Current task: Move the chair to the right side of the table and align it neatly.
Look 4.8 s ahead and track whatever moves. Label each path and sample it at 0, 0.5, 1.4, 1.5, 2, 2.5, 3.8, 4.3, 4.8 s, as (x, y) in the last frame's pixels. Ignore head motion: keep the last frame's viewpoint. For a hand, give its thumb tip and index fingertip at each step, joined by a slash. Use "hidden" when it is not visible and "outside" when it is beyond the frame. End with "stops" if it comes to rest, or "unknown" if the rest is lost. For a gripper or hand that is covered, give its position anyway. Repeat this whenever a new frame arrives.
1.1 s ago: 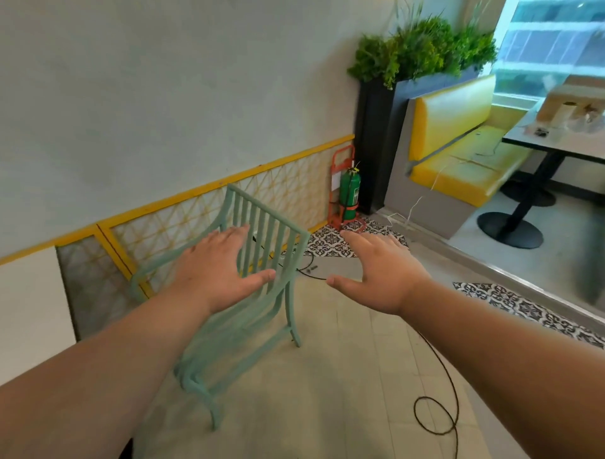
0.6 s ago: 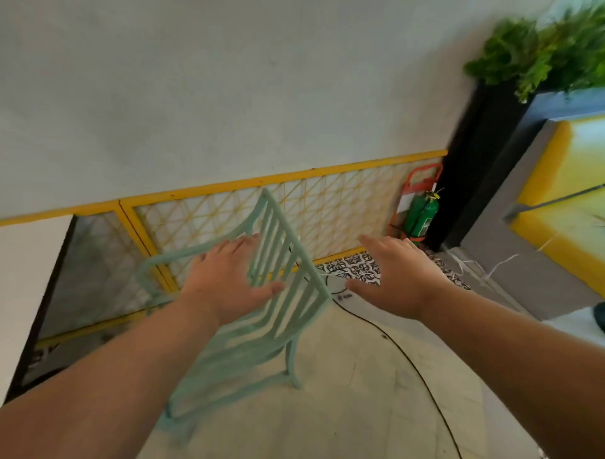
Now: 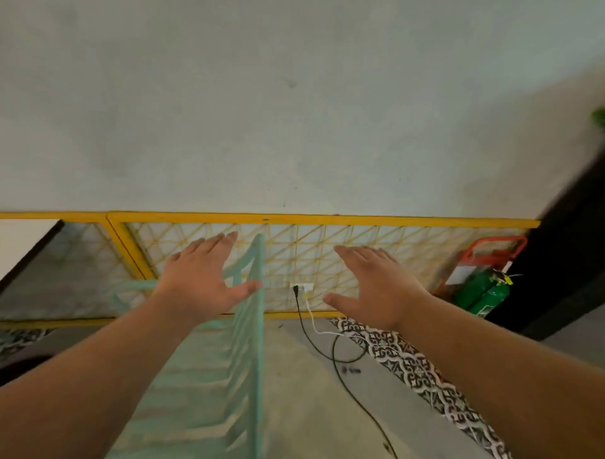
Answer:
mint green slatted armchair: (213, 369) (213, 369) (183, 385) (185, 386) (173, 377) (151, 367) (100, 344) (98, 347) (109, 350)
left hand: (260, 280)/(233, 228) (270, 257)/(222, 225) (271, 346)/(250, 374) (265, 353)/(258, 383) (248, 340)/(234, 375) (216, 330)/(202, 365) (145, 308)/(129, 340) (146, 304)/(133, 335) (137, 301)/(109, 319)
right hand: (323, 294)/(336, 242) (320, 247)/(312, 209) (263, 289)/(255, 282) (261, 291)/(266, 280) (247, 285)/(247, 273) (220, 276)/(227, 268) (153, 262)/(170, 254) (151, 259)/(169, 252) (147, 260)/(153, 256)

